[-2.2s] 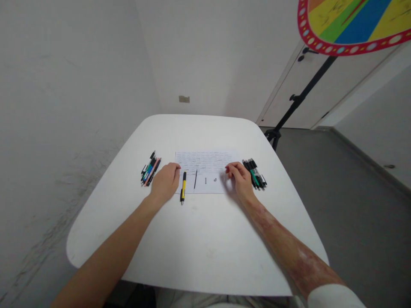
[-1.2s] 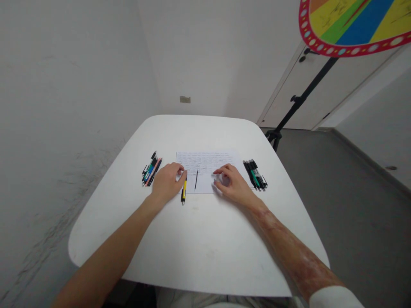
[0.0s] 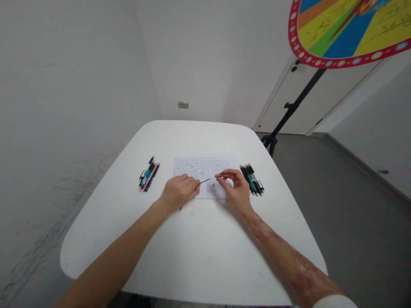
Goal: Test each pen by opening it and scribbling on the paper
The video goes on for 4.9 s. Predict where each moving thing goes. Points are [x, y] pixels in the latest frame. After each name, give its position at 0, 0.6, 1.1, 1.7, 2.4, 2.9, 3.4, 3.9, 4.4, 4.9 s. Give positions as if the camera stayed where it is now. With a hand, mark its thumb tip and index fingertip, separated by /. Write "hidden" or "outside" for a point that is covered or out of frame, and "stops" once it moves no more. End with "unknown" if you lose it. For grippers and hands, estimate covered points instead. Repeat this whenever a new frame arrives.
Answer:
yellow and black pen: hidden hidden hidden hidden [183, 193] [195, 184] [195, 184] [197, 186] stops
thin black ink refill: [202, 182] [204, 185] [205, 186] [207, 185] [214, 176] [222, 176] [223, 175] [212, 181] [214, 182] hidden
small pen spring: [218, 177] [215, 181] [211, 183] [214, 184] [222, 176] [229, 173] [230, 173] hidden hidden hidden
left hand: [197, 184]/[197, 187] [199, 186]/[198, 189] [200, 187]/[199, 190] [201, 187]/[201, 189] [186, 187]/[178, 189] [195, 185]/[191, 186] [196, 185]/[191, 185] [197, 186]/[193, 187] stops
right hand: [218, 178]/[223, 175] [214, 182]/[217, 181] [211, 185]/[212, 183] [215, 183]/[215, 183] [224, 174]/[224, 175] [234, 170]/[234, 173] [235, 170]/[235, 173] [219, 179]/[219, 179] [218, 180]/[218, 181] [216, 182]/[215, 184]

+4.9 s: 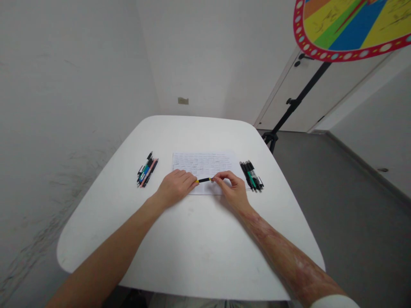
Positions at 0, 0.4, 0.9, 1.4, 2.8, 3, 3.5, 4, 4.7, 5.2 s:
yellow and black pen: [196, 182] [197, 182] [196, 181] [195, 181] [199, 183] [200, 184] [201, 184] [201, 185] [207, 176] [223, 172]
right hand: [215, 177]/[214, 180] [215, 178]/[212, 180] [213, 181]/[213, 176] [215, 179]/[214, 178] [213, 180]/[216, 188] [213, 180]/[217, 190] [213, 182]/[217, 191] [212, 181]/[219, 191] [222, 173]/[217, 178] [223, 175]/[218, 174]

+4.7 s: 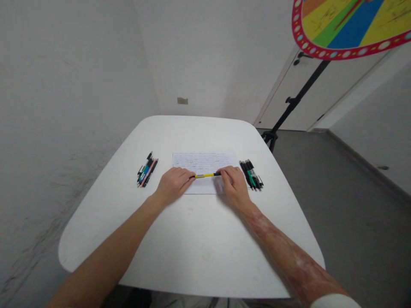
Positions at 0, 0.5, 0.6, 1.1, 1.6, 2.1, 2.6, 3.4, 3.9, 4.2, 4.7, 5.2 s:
yellow and black pen: [207, 175] [223, 172] [239, 169] [257, 174] [256, 175] [256, 175] [255, 175] [219, 172] stops
right hand: [221, 172]/[217, 178] [223, 174]/[217, 173] [239, 169]/[232, 177] [269, 163]/[260, 181] [267, 163]/[259, 181] [267, 163]/[259, 181] [265, 162]/[257, 179] [208, 171]/[209, 172] [207, 172]/[210, 176] stops

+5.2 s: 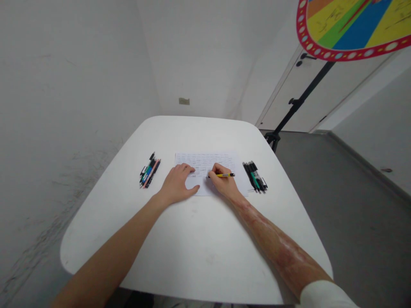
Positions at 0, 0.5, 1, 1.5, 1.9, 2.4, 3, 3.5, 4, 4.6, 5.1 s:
yellow and black pen: [222, 175] [223, 175] [223, 175] [224, 175] [224, 174] [223, 171] [212, 168] [212, 165] [219, 161] [265, 170] [263, 173]
left hand: [197, 186]/[196, 173] [198, 186]/[196, 173] [197, 186]/[196, 173] [197, 186]/[196, 173] [198, 186]/[195, 173] [198, 186]/[195, 173] [197, 186]/[195, 173] [197, 186]/[196, 173] [197, 186]/[196, 174] [200, 189]/[196, 174] [185, 172]/[181, 169]
right hand: [212, 174]/[215, 177] [212, 173]/[217, 177] [213, 173]/[217, 177] [213, 173]/[217, 177] [214, 172]/[218, 177] [212, 165]/[213, 166] [204, 173]/[207, 157] [207, 174]/[207, 156] [215, 172]/[214, 153] [263, 173]/[261, 165] [258, 173]/[258, 167]

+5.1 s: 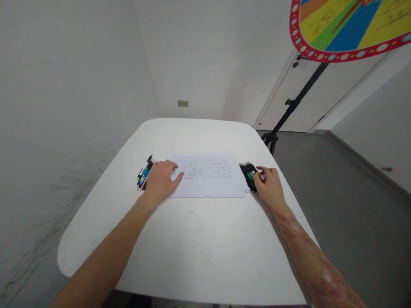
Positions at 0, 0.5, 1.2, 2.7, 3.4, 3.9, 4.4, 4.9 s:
dark navy pen: [153, 172] [154, 169] [196, 179] [202, 183] [201, 184] [201, 183] [200, 182] [197, 182]
left hand: [182, 174]/[178, 171] [157, 170]/[152, 172] [195, 180]/[192, 180] [200, 186]/[199, 183] [200, 186]/[199, 183] [200, 186]/[198, 186] [200, 185]/[199, 183] [197, 184]/[198, 184]
right hand: [254, 173]/[255, 168] [255, 173]/[257, 168] [237, 172]/[236, 174] [214, 181]/[212, 186] [212, 183]/[210, 184] stops

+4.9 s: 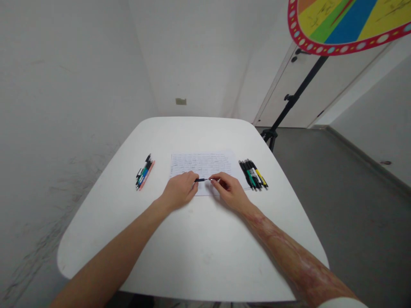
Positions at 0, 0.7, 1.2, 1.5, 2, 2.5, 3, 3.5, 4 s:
silver pen tip cone: [209, 179] [209, 180] [206, 185] [205, 186] [208, 184] [205, 186] hidden hidden hidden
left hand: [196, 183]/[197, 182] [197, 184]/[198, 183] [203, 187]/[195, 187] [202, 188]/[194, 188] [200, 185]/[191, 188] [200, 186]/[191, 188] [197, 182]/[189, 187] [199, 184]/[191, 187] [204, 187]/[197, 186]
right hand: [211, 181]/[209, 181] [211, 182]/[209, 182] [207, 187]/[203, 187] [206, 188]/[203, 188] [209, 185]/[206, 187] [206, 187]/[205, 188] [218, 180]/[224, 188] [213, 184]/[214, 184] [211, 186]/[210, 187]

